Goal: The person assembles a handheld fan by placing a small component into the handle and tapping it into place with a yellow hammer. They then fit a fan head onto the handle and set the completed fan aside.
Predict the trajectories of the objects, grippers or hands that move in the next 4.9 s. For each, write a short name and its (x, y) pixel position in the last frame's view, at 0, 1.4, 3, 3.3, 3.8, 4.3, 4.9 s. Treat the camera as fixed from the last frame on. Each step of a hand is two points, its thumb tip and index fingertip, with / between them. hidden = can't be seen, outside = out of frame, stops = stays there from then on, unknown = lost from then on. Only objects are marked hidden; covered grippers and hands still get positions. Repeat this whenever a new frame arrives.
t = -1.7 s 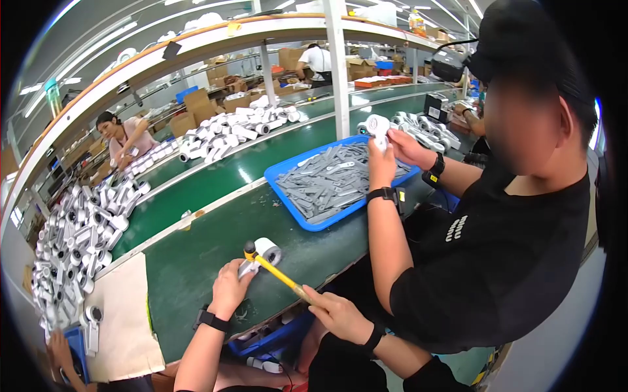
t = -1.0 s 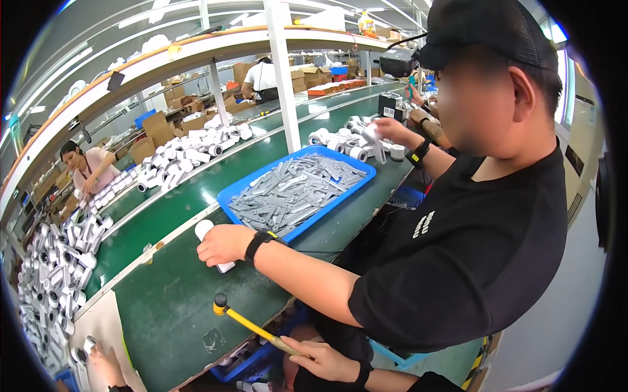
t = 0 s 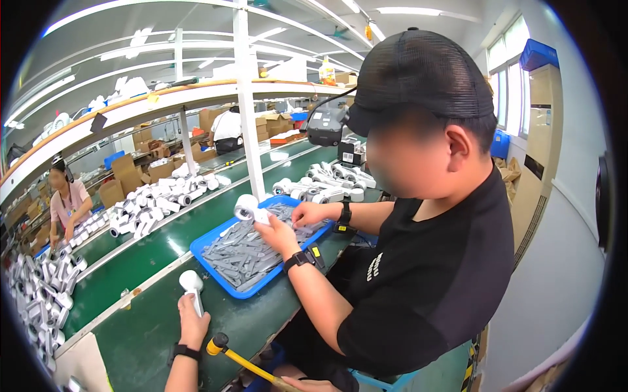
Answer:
yellow hammer: (251, 367) (221, 361) (229, 339) (235, 347) (261, 349) (230, 352) (222, 367)
white handheld fan: (193, 293) (193, 352) (195, 349) (201, 350) (209, 335) (209, 337) (212, 333)
left hand: (205, 315)/(193, 295) (198, 368)/(187, 364) (199, 371)/(188, 365) (199, 373)/(189, 368) (193, 351)/(192, 349) (205, 360)/(196, 355) (207, 356)/(196, 352)
right hand: outside/(285, 378) (267, 380)/(244, 363) (272, 369)/(254, 351) (279, 372)/(264, 353) (305, 381)/(293, 360) (280, 376)/(263, 357) (271, 385)/(250, 369)

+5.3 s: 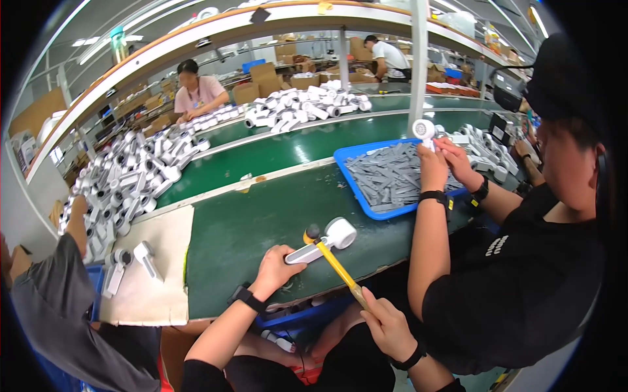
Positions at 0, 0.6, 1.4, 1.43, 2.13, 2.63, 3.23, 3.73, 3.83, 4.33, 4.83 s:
yellow hammer: (339, 269) (349, 264) (328, 297) (328, 298) (372, 288) (335, 261) (318, 276) (304, 266) (298, 282) (292, 278) (290, 284)
white handheld fan: (322, 246) (329, 235) (152, 260) stops
white handheld fan: hidden hidden (326, 193) (326, 193) (316, 212) (297, 253) (294, 257) stops
left hand: (301, 266)/(292, 257) (302, 253)/(303, 234) (220, 267)/(216, 254) (239, 268)/(236, 255) (326, 242)/(321, 226) (287, 266)/(280, 257) (286, 271)/(276, 260) (277, 277)/(269, 266) (278, 276)/(269, 266) (277, 278)/(269, 269) (270, 279)/(262, 270)
right hand: (362, 314)/(361, 288) (364, 310)/(370, 284) (350, 339)/(353, 314) (350, 341)/(353, 316) (384, 332)/(388, 309) (357, 310)/(354, 284) (350, 313)/(343, 289) (341, 311)/(332, 284) (337, 312)/(327, 287) (332, 319)/(324, 291) (329, 324)/(322, 299)

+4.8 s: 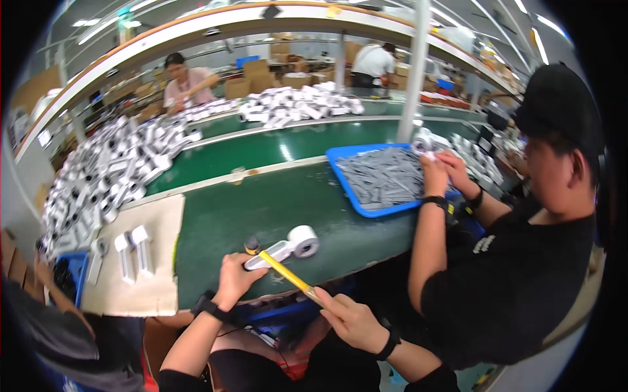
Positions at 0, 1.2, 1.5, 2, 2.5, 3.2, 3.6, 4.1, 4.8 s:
yellow hammer: (286, 274) (336, 263) (329, 273) (308, 280) (316, 277) (350, 277) (340, 281) (301, 265) (283, 228)
white handheld fan: (283, 250) (312, 249) (312, 251) (314, 250) (313, 248) (295, 242) (146, 247) stops
left hand: (262, 271)/(255, 263) (291, 267)/(285, 258) (292, 270)/(288, 261) (293, 269)/(288, 259) (289, 270)/(283, 262) (280, 258)/(276, 245) (148, 261)/(136, 249) (275, 249)/(269, 248) (275, 235)/(267, 243)
right hand: (324, 315)/(318, 289) (364, 309)/(364, 280) (360, 315)/(357, 288) (342, 321)/(336, 295) (351, 319)/(346, 294) (368, 319)/(371, 294) (360, 325)/(363, 300) (322, 312)/(321, 284) (303, 269)/(298, 248)

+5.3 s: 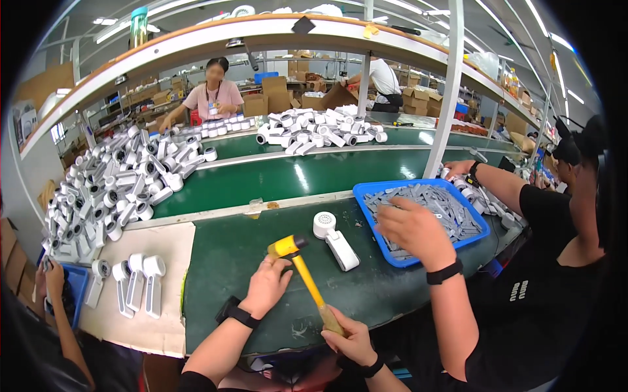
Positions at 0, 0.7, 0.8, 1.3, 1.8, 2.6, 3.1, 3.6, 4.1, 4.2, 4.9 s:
yellow hammer: (309, 283) (382, 326) (379, 330) (349, 317) (345, 317) (330, 321) (314, 331) (333, 322) (353, 310) (346, 314) (330, 325)
white handheld fan: (335, 240) (330, 247) (331, 267) (312, 299) (314, 298) (311, 302) (310, 303) (311, 303) (310, 303) (311, 302) (284, 310)
left hand: (289, 275)/(287, 263) (332, 283)/(331, 266) (320, 293)/(316, 268) (298, 312)/(291, 303) (301, 312)/(293, 304) (291, 317)/(280, 310) (292, 318)/(281, 312) (290, 319)/(280, 312) (291, 320)/(280, 310) (290, 318)/(279, 308) (268, 321)/(258, 308)
right hand: (322, 336)/(324, 306) (380, 376)/(388, 349) (381, 376)/(388, 350) (367, 361)/(373, 337) (371, 359)/(372, 334) (362, 365)/(359, 341) (356, 369)/(348, 347) (366, 364)/(363, 342) (376, 354)/(377, 330) (373, 354)/(371, 332) (362, 369)/(360, 344)

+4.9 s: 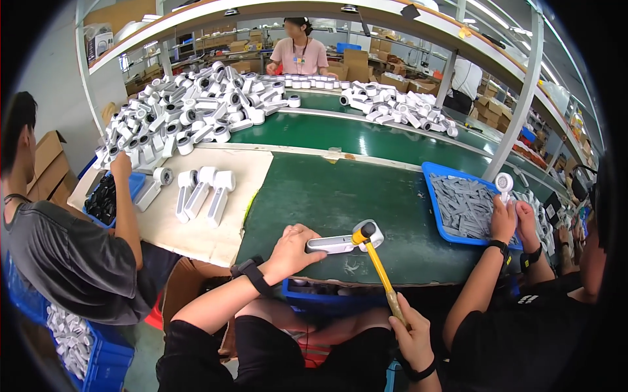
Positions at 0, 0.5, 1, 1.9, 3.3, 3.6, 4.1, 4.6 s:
yellow hammer: (380, 269) (371, 261) (349, 267) (382, 267) (367, 213) (380, 214) (386, 214) (368, 215)
white handheld fan: (345, 242) (345, 241) (347, 239) (353, 236) (217, 197) stops
left hand: (322, 252)/(318, 238) (324, 256)/(320, 246) (324, 256)/(319, 246) (346, 250)/(341, 236) (346, 213)/(333, 216) (351, 227)/(339, 230) (355, 228)/(338, 230) (358, 223)/(343, 231)
right hand: (392, 321)/(399, 294) (385, 313)/(392, 287) (376, 316)/(378, 289) (389, 315)/(397, 290) (372, 253)/(380, 230) (376, 254)/(381, 233) (379, 257)/(383, 236) (372, 263)/(371, 248)

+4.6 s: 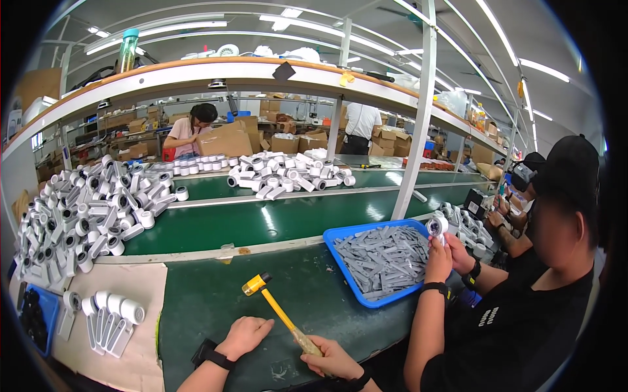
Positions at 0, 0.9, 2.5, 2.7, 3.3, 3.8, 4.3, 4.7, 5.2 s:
yellow hammer: (280, 313) (286, 308) (322, 347) (316, 355) (308, 361) (303, 358) (299, 359) (281, 372) (289, 369)
white handheld fan: hidden (323, 288) (286, 341) stops
left hand: (273, 322)/(261, 333) (275, 325)/(265, 331) (271, 351)/(262, 341) (270, 352)/(260, 344) (273, 351)/(263, 343) (264, 355)/(254, 344) stops
right hand: (301, 358)/(295, 343) (303, 359)/(296, 338) (349, 390)/(350, 366) (346, 391)/(345, 368) outside/(342, 374) outside/(334, 374) outside/(332, 371) outside/(314, 380) outside/(324, 380)

